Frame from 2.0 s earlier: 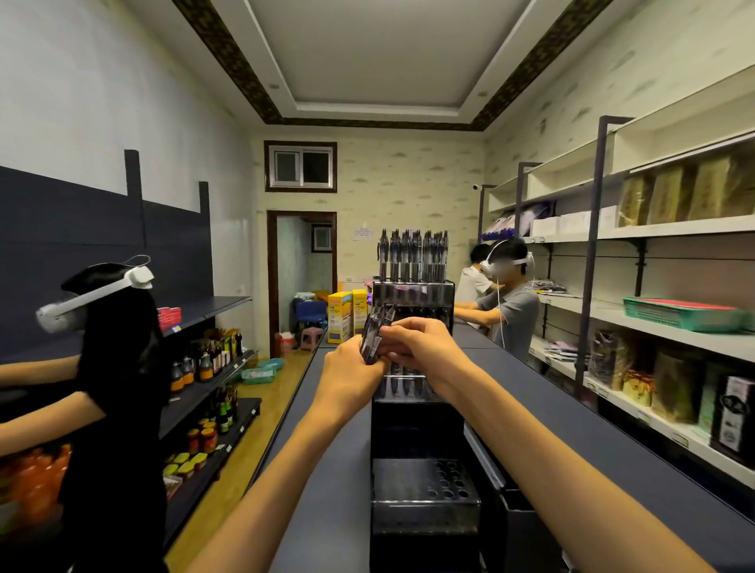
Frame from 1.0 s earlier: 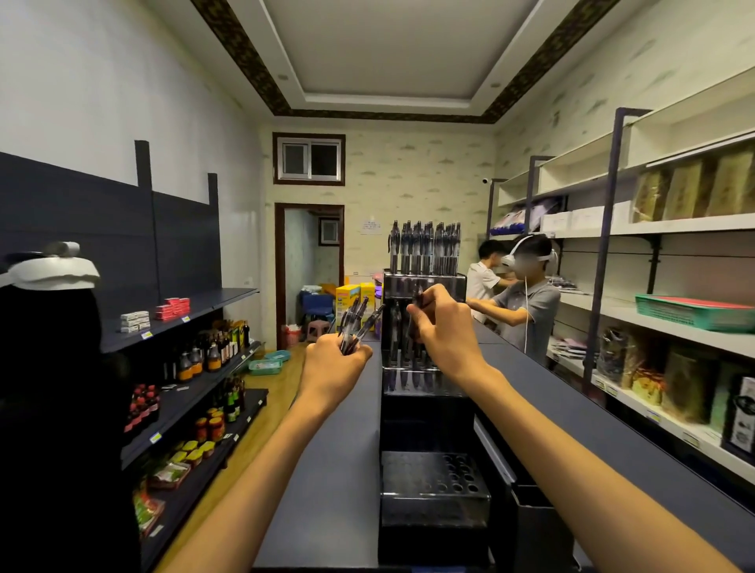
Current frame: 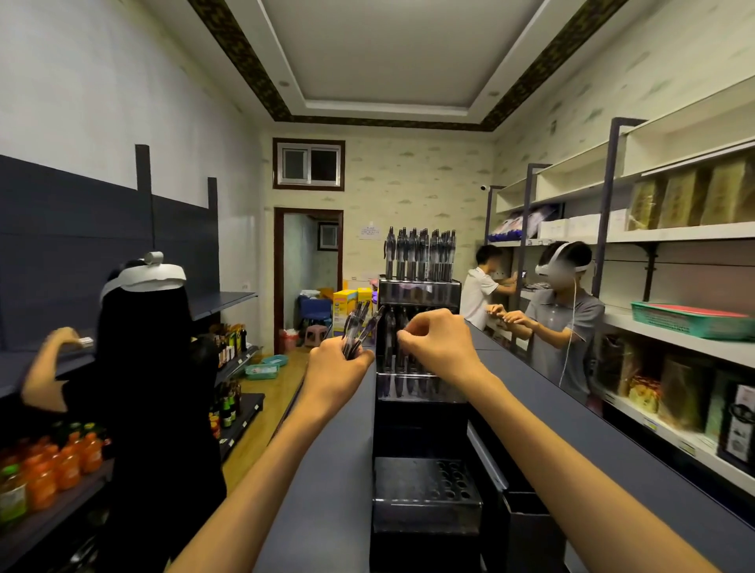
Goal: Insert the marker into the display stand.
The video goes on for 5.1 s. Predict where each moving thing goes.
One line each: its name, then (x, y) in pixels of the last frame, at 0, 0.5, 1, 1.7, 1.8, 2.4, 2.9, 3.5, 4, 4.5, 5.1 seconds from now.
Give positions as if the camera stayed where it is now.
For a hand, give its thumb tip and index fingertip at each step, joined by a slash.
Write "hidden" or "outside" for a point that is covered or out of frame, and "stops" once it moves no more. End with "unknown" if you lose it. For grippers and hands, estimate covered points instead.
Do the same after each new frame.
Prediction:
bunch of black markers: (356, 331) (380, 334) (372, 333) (361, 333) (364, 333) (371, 332) (384, 331) (374, 336) (374, 337) (379, 338) (400, 333)
black marker: hidden (391, 330) (433, 314) (415, 339) (416, 339) (414, 344) hidden hidden hidden hidden hidden
black marker: hidden hidden hidden hidden hidden hidden (395, 327) (442, 312) (435, 326) (427, 346) hidden
left hand: (369, 351)/(359, 368) (396, 350)/(388, 363) (375, 351)/(366, 373) (368, 354)/(354, 371) (370, 353)/(357, 370) (379, 352)/(370, 363) (398, 353)/(389, 365) (380, 360)/(363, 371) (371, 359)/(361, 371) (375, 356)/(365, 369) (395, 354)/(386, 364)
right hand: (400, 335)/(404, 344) (390, 324)/(389, 341) (451, 296)/(442, 301) (412, 324)/(417, 330) (412, 323)/(418, 333) (415, 331)/(410, 337) (389, 328)/(391, 327) (453, 295)/(456, 299) (432, 308)/(440, 307) (420, 332)/(431, 346) (417, 333)/(417, 335)

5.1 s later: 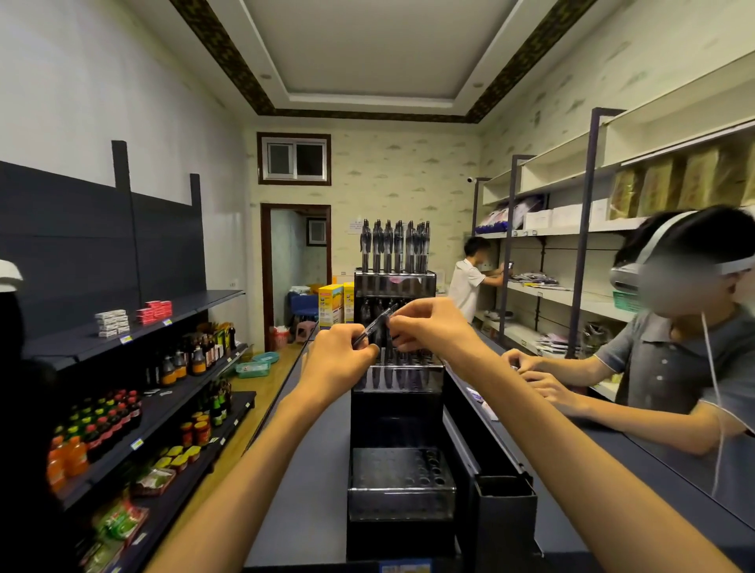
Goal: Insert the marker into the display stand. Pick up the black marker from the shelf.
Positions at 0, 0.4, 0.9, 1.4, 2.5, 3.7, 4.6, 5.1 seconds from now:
black marker: hidden (382, 326) (421, 307) (424, 323) hidden hidden hidden hidden
left hand: (369, 346)/(359, 357) (387, 339)/(373, 353) (386, 356)/(377, 358) (376, 358)/(365, 360) (514, 393)/(521, 376) unknown
right hand: (390, 325)/(390, 326) (381, 316)/(383, 324) (434, 284)/(430, 290) (420, 304)/(424, 304) (556, 382)/(553, 383) unknown

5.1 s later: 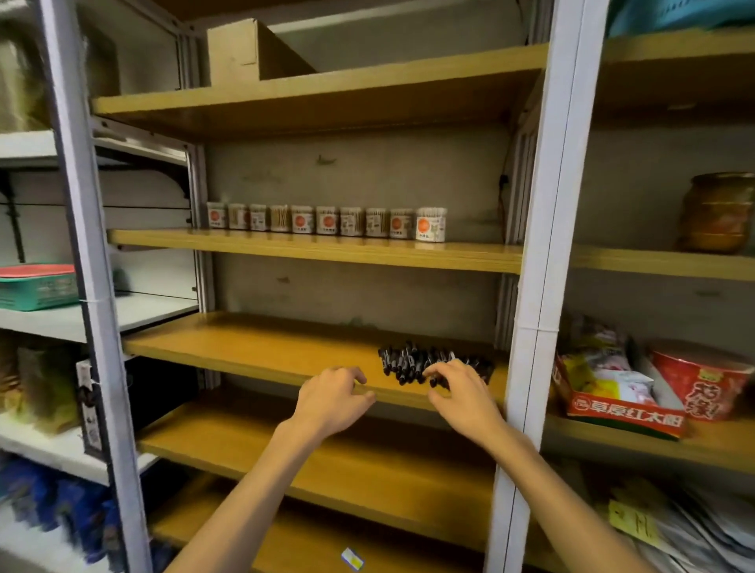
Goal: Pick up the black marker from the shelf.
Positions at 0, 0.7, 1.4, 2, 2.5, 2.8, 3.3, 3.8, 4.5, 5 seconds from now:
bunch of black markers: (395, 360) (394, 356) (393, 358) (379, 353) (381, 351) (382, 344) (388, 357) (369, 314) (349, 325) (355, 328)
left hand: (375, 389)/(366, 377) (413, 356)/(372, 350) (403, 350)/(371, 353) (383, 351)/(366, 352) (374, 353)/(368, 350) (390, 355)/(381, 357) (405, 354)/(401, 360) (388, 325)/(377, 329) (369, 335)/(362, 339) (370, 340)/(362, 346)
right hand: (427, 388)/(421, 371) (426, 344)/(421, 334) (423, 341)/(420, 331) (420, 341)/(416, 333) (423, 344)/(418, 336) (423, 344)/(419, 337) (430, 344)/(425, 334) (427, 342)/(420, 332) (421, 340)/(416, 331) (420, 342)/(415, 334)

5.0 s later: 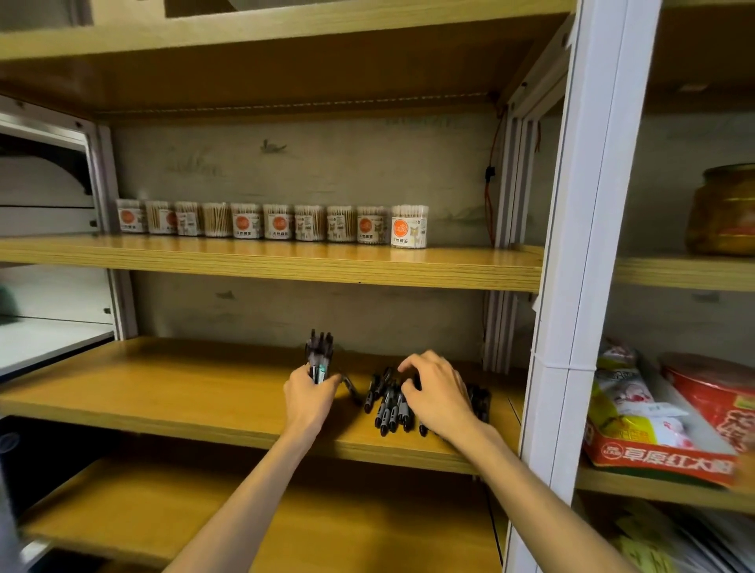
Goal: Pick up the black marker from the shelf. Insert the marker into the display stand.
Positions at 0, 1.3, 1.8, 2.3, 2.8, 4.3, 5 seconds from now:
bunch of black markers: (319, 359) outside hidden hidden hidden hidden hidden
left hand: (339, 375)/(330, 385) outside unknown
right hand: (405, 378)/(396, 366) outside unknown

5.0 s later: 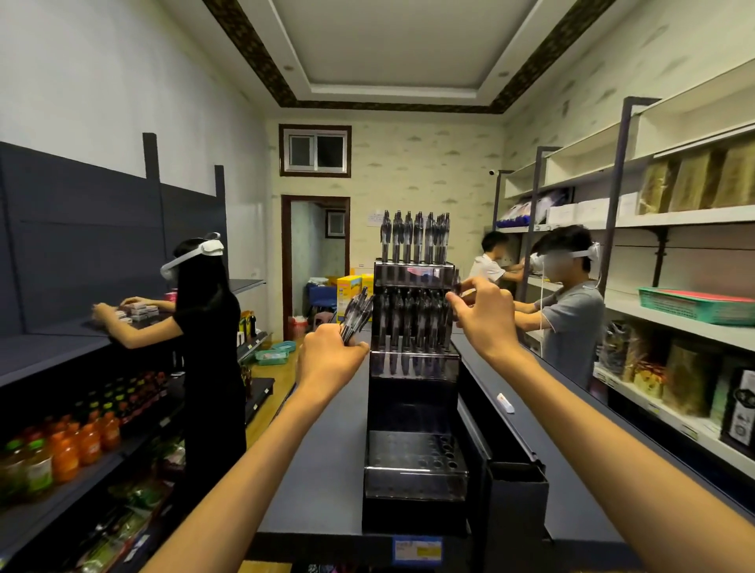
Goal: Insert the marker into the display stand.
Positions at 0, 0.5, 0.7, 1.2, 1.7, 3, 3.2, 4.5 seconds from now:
bunch of black markers: (355, 318) (363, 321) (362, 320) (364, 327) (378, 328) (343, 319) stops
black marker: (457, 302) (454, 306) (456, 306) (454, 323) hidden hidden hidden hidden
left hand: (358, 343)/(349, 358) (363, 346)/(359, 359) (362, 346)/(358, 361) (368, 352)/(362, 365) (387, 359)/(377, 365) (347, 346)/(337, 361) (350, 348)/(344, 361) (356, 346)/(336, 358)
right hand: (449, 291)/(459, 291) (448, 293)/(458, 304) (450, 295)/(463, 309) (448, 319)/(462, 324) (384, 328)/(387, 338) (381, 312)/(390, 315) (383, 326)/(389, 328) (412, 282)/(416, 283)

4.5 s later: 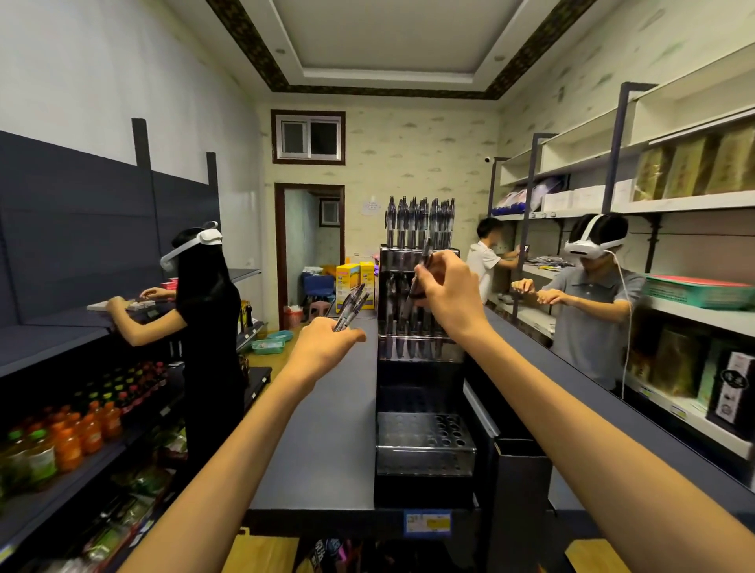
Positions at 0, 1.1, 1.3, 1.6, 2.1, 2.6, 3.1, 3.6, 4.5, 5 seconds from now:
bunch of black markers: (350, 308) (370, 306) (380, 304) (390, 311) (367, 296) (364, 300) (376, 306) hidden hidden hidden
black marker: (420, 274) (410, 316) hidden hidden hidden hidden hidden hidden hidden hidden
black marker: hidden hidden (392, 296) (400, 299) (437, 279) (423, 296) (420, 318) hidden hidden hidden
black marker: hidden hidden hidden hidden hidden hidden hidden (405, 308) (432, 298) (433, 315)
left hand: (364, 330)/(345, 342) (367, 328)/(361, 341) (378, 324)/(366, 333) (401, 322)/(386, 315) (368, 328)/(360, 326) (366, 329)/(358, 330) (376, 331)/(366, 334) (405, 338)/(400, 330) (388, 341)/(380, 333) (392, 339)/(387, 331)
right hand: (420, 266)/(424, 267) (403, 310)/(411, 318) (393, 305)/(394, 310) (395, 285)/(400, 301) (450, 257)/(444, 266) (422, 274)/(424, 284) (417, 300)/(428, 319) (405, 293)/(410, 304) (432, 274)/(435, 278) (430, 309)/(433, 310)

